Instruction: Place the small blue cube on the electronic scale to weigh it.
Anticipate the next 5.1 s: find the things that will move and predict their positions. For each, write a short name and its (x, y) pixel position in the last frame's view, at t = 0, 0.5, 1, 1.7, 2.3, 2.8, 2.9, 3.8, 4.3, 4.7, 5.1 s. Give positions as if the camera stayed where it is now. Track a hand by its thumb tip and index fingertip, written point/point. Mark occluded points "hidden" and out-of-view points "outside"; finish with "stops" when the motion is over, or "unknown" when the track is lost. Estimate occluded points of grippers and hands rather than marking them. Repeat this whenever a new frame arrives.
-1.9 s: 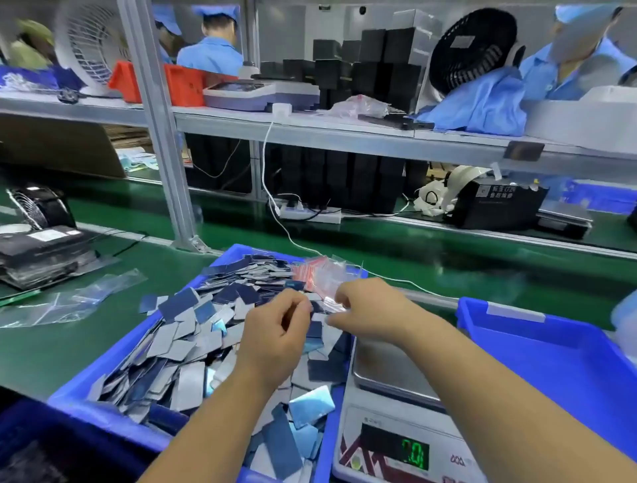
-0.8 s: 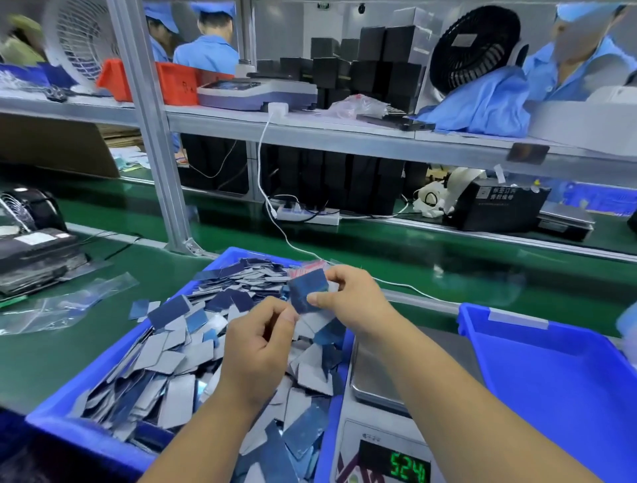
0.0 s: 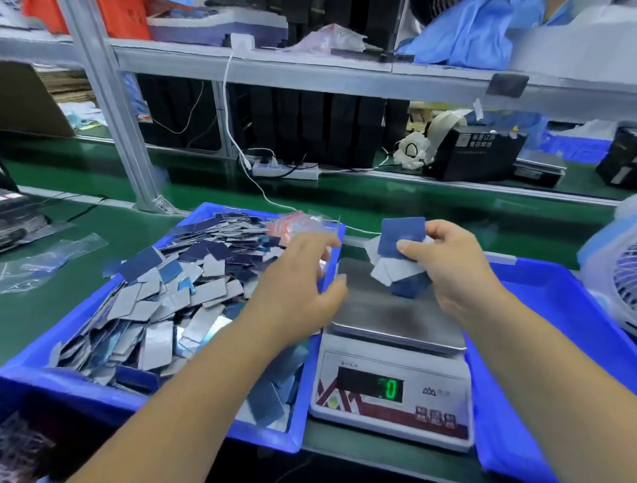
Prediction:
bunch of small blue and grey plates: (400, 257) (399, 304) (407, 304) (407, 304) (412, 304) (415, 306) (415, 306) (418, 307) (432, 313) stops
few small grey plates: hidden hidden hidden hidden hidden (406, 250) (413, 252) (408, 281) (419, 251) (392, 256) (404, 254)
left hand: (342, 274)/(342, 243) (364, 289)/(370, 265) (347, 281)/(356, 280) (332, 273)/(344, 273) (333, 272)/(345, 271) (334, 272)/(346, 271) (333, 272)/(345, 271) (336, 274)/(348, 275) (358, 276)/(367, 270) (376, 287)/(369, 291) (364, 282)/(362, 287)
right hand: (397, 245)/(404, 233) (415, 284)/(415, 302) (441, 281)/(429, 283) (400, 270)/(393, 265) (402, 297)/(399, 284) (413, 256)/(430, 268) (416, 258)/(429, 270) (412, 299)/(416, 286) (410, 276)/(419, 264) (383, 281)/(394, 271) (398, 274)/(402, 267)

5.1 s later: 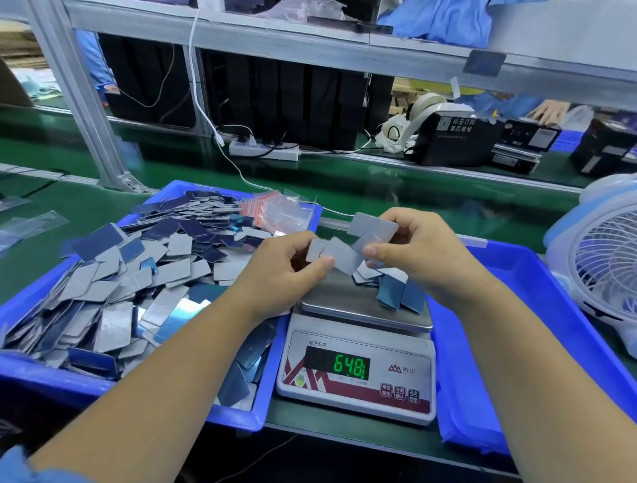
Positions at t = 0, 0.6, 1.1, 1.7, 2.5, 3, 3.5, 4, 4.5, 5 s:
bunch of small blue and grey plates: (390, 287) (390, 287) (390, 287) (381, 282) (373, 273) (371, 256) (367, 258) (373, 261) (366, 265) (370, 259)
few small grey plates: (372, 231) (399, 235) hidden hidden hidden hidden hidden hidden hidden hidden
left hand: (331, 258)/(329, 264) (332, 256)/(331, 243) (257, 164)/(270, 157) (364, 299)/(366, 244) (359, 296)/(351, 261) (357, 272)/(364, 237) (348, 258)/(344, 254) (357, 264)/(354, 258) (354, 270)/(371, 246) (360, 258)/(361, 244)
right hand: (366, 252)/(370, 244) (391, 253)/(394, 246) (245, 263)/(268, 257) (394, 298)/(390, 264) (374, 292)/(372, 265) (375, 266)/(395, 245) (367, 271)/(378, 265) (372, 266)/(392, 265) (352, 279)/(363, 251) (371, 251)/(389, 248)

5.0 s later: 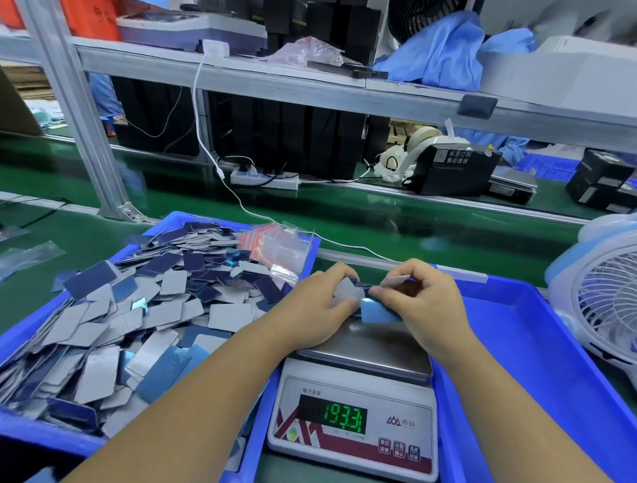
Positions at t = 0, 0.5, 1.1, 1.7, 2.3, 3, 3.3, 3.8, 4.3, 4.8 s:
bunch of small blue and grey plates: (366, 302) (362, 303) (354, 302) (356, 298) (348, 298) (356, 300) (369, 298) (367, 299) (370, 301) (352, 311)
left hand: (356, 298)/(358, 283) (356, 311)/(361, 286) (344, 310)/(355, 274) (352, 308)/(365, 262) (340, 288)/(320, 302) (346, 322)/(347, 263) (353, 320)/(362, 258) (349, 310)/(355, 252) (355, 318)/(356, 267) (272, 256)/(265, 251)
right hand: (368, 292)/(386, 290) (370, 280)/(384, 285) (381, 296)/(361, 293) (354, 309)/(346, 290) (353, 312)/(344, 292) (353, 311)/(346, 280) (355, 308)/(348, 290) (361, 312)/(348, 293) (362, 310)/(348, 299) (349, 323)/(344, 316)

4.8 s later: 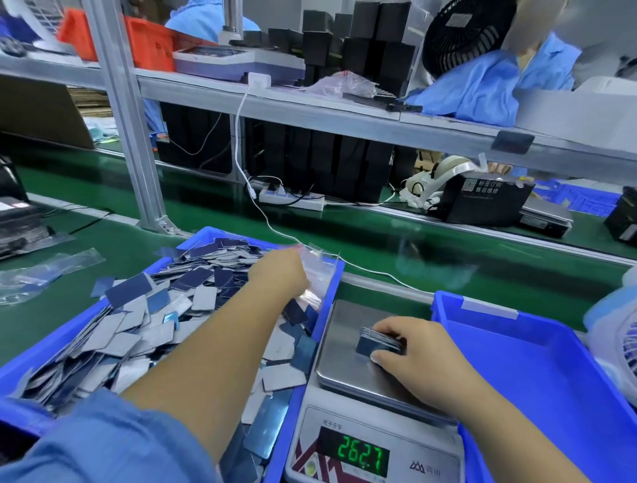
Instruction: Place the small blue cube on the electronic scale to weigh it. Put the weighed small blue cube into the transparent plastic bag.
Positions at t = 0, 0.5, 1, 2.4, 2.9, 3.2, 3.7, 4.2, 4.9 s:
bunch of small blue and grey plates: (379, 344) (379, 344) (410, 304) (393, 339) (400, 307) (402, 307) (401, 307) (393, 317) (379, 291)
small transparent plastic bag: hidden (307, 265) (385, 293) (353, 281) (355, 283) (367, 289) (371, 283) (379, 290) (369, 277)
left hand: (298, 277)/(292, 271) (279, 260)/(281, 265) (380, 304)/(381, 301) (375, 299)/(370, 303) (375, 274)/(375, 299) (385, 280)/(380, 307) (388, 305)/(386, 300) (396, 322)/(400, 314) (397, 305)/(392, 299)
right hand: (373, 354)/(369, 346) (375, 352)/(369, 342) (404, 310)/(397, 297) (385, 346)/(379, 326) (389, 318)/(396, 295) (392, 317)/(399, 294) (393, 317)/(395, 299) (387, 332)/(399, 305) (394, 316)/(397, 301)

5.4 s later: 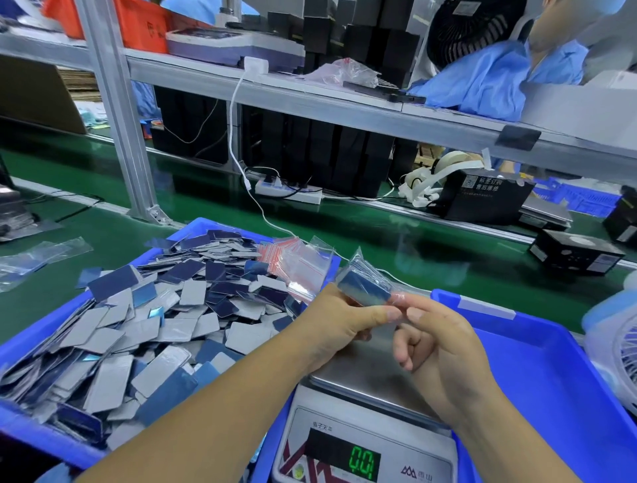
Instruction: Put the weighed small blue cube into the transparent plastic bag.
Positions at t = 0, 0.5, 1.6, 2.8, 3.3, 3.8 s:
bunch of small blue and grey plates: (364, 287) (385, 342) (382, 338) (384, 348) (469, 357) (505, 430)
small transparent plastic bag: (365, 282) (386, 332) (384, 331) (386, 342) (469, 349) (503, 427)
left hand: (404, 317)/(400, 309) (388, 328)/(405, 308) (382, 309)/(375, 308) (384, 322)/(382, 322) (377, 297)/(380, 302) (363, 287)/(369, 295)
right hand: (400, 313)/(388, 303) (389, 320)/(383, 305) (399, 315)/(409, 305) (402, 323)/(419, 311) (476, 323)/(480, 335) (504, 399)/(497, 406)

